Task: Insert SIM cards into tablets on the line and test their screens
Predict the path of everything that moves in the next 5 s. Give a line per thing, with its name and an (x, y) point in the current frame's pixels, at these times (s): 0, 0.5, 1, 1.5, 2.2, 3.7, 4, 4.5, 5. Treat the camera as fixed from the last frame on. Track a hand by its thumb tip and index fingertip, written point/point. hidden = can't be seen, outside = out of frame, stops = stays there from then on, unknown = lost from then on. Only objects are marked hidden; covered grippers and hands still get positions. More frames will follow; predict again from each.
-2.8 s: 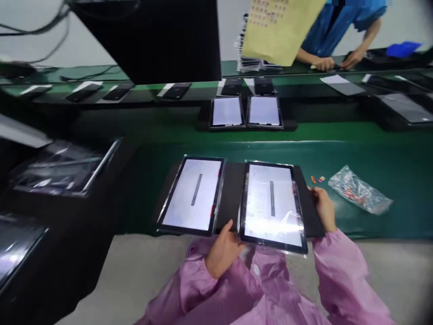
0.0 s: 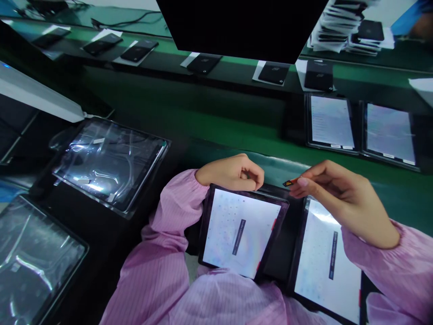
tablet with black bezel: (241, 233) (241, 233) (240, 233) (240, 234) (263, 242) stops
tablet with black bezel: (330, 260) (330, 260) (330, 260) (330, 260) (330, 260) (352, 264) (353, 266) (356, 268) (362, 271)
small orange SIM card: (289, 182) (265, 184) (246, 181) (245, 183) (229, 171) stops
small orange SIM card: (407, 247) (407, 247) (407, 247) (407, 247) (407, 247) outside outside (378, 219) (361, 220)
left hand: (250, 186)/(252, 193) (255, 184)/(247, 178) (236, 175)/(230, 177) (237, 174)/(232, 177) (243, 146)/(237, 147) (384, 221)/(394, 233) (391, 230)/(405, 241) (397, 214)/(377, 209) (390, 212)/(370, 208)
right hand: (300, 185)/(304, 187) (265, 181)/(269, 184) (242, 180)/(248, 183) (243, 185)/(250, 190) outside outside outside (415, 221)/(412, 225) (393, 222)/(387, 224)

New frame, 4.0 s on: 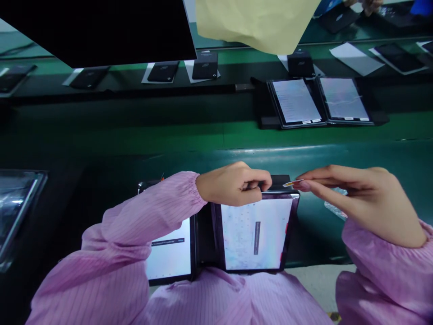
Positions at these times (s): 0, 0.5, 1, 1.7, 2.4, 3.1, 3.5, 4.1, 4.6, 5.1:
tablet with black bezel: (255, 232) (253, 233) (252, 234) (254, 236) (248, 216) stops
small orange SIM card: (288, 184) (255, 185) (247, 190) (247, 192) (233, 167) stops
left hand: (256, 193)/(263, 198) (254, 178)/(244, 177) (242, 178)/(230, 180) (244, 179)/(232, 183) (230, 157)/(225, 161) (186, 225)/(187, 211) (139, 233)/(141, 226) (149, 202)/(148, 189) (132, 227)/(140, 218) (135, 211)/(139, 200)
right hand: (302, 186)/(300, 188) (256, 180)/(262, 183) (242, 186)/(246, 189) (244, 195)/(255, 201) (277, 179)/(277, 170) (275, 210)/(263, 197) (260, 189)/(254, 173) (257, 200)/(244, 193) (250, 189)/(241, 182) (237, 189)/(230, 180)

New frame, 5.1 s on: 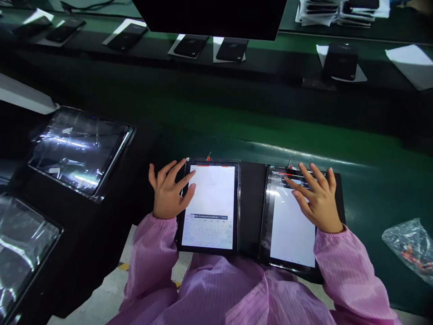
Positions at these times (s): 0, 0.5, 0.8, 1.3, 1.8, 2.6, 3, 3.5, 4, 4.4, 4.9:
small orange SIM card: (290, 167) (290, 167) (290, 167) (290, 167) (290, 167) (290, 167) (290, 167) (291, 166) (295, 166) (296, 166) (370, 172)
left hand: (193, 183)/(198, 174) (194, 180)/(196, 170) (201, 178)/(201, 165) (195, 203)/(197, 198) (200, 178)/(202, 165) (202, 183)/(204, 175) (204, 183)/(206, 175) (218, 193)/(213, 170) (275, 262)/(262, 215) (273, 263)/(260, 214) (352, 235)/(327, 192)
right hand: (293, 190)/(286, 179) (290, 190)/(285, 179) (290, 190)/(284, 180) (292, 190)/(283, 179) (359, 204)/(340, 180) (367, 202)/(342, 179) (308, 166)/(303, 163) (292, 165)/(292, 167) (291, 168)/(294, 169) (293, 168)/(294, 167) (371, 167)/(371, 170)

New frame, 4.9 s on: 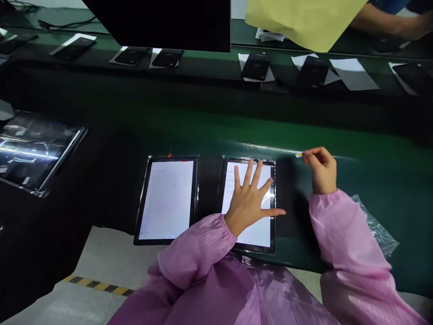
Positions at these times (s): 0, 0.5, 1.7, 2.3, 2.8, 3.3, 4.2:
tablet with black bezel: (167, 200) (167, 200) (167, 200) (180, 203) (180, 203) (181, 204) (175, 199)
small orange SIM card: (299, 154) (313, 192) (305, 193) stops
left hand: (287, 212)/(272, 177) (286, 215)/(271, 177) (184, 219)/(174, 177) (156, 250)/(137, 207) unknown
right hand: (304, 151)/(307, 154) (317, 192)/(318, 196) (198, 166)/(197, 159) (161, 155)/(172, 154) (162, 157)/(169, 157) (165, 156)/(169, 155) unknown

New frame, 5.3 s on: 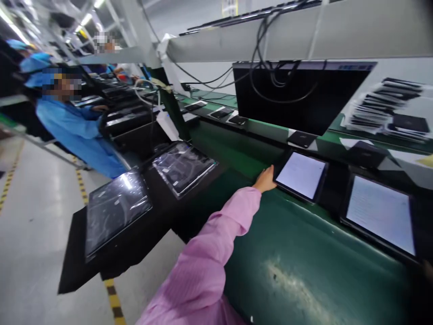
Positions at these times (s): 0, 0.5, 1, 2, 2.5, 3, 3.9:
tablet with black bezel: (301, 175) (317, 180) stops
tablet with black bezel: (381, 213) (403, 214) stops
black foam tray: (336, 192) (355, 190) stops
black foam tray: (156, 191) (156, 191) (156, 191) (156, 191) (169, 196) (176, 193) (175, 195)
film-covered tablet with stickers: (184, 167) (184, 167) (184, 167) (184, 167) (194, 164) (195, 168) (190, 171)
film-covered tablet with stickers: (116, 209) (116, 209) (116, 209) (116, 209) (124, 206) (133, 209) (135, 219)
left hand: (280, 178)/(277, 171) (251, 215)/(246, 194) (226, 228)/(230, 225) (198, 235)/(203, 230) unknown

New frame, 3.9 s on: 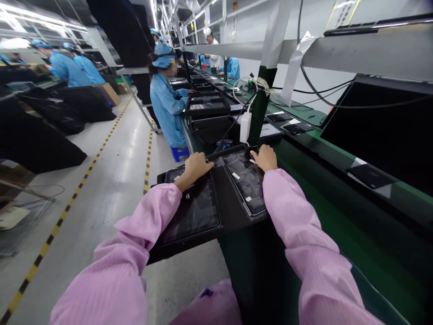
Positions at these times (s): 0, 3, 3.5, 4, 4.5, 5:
black foam tray: (229, 199) (403, 303) outside outside stops
film-covered tablet with stickers: (249, 181) outside outside outside stops
film-covered tablet with stickers: (191, 206) (392, 252) (411, 281) outside outside (267, 292)
left hand: (210, 163)/(204, 161) (321, 205)/(327, 213) (371, 217)/(350, 222) (264, 284)/(265, 282) (373, 303)/(348, 305) outside
right hand: (252, 151)/(259, 150) outside unknown

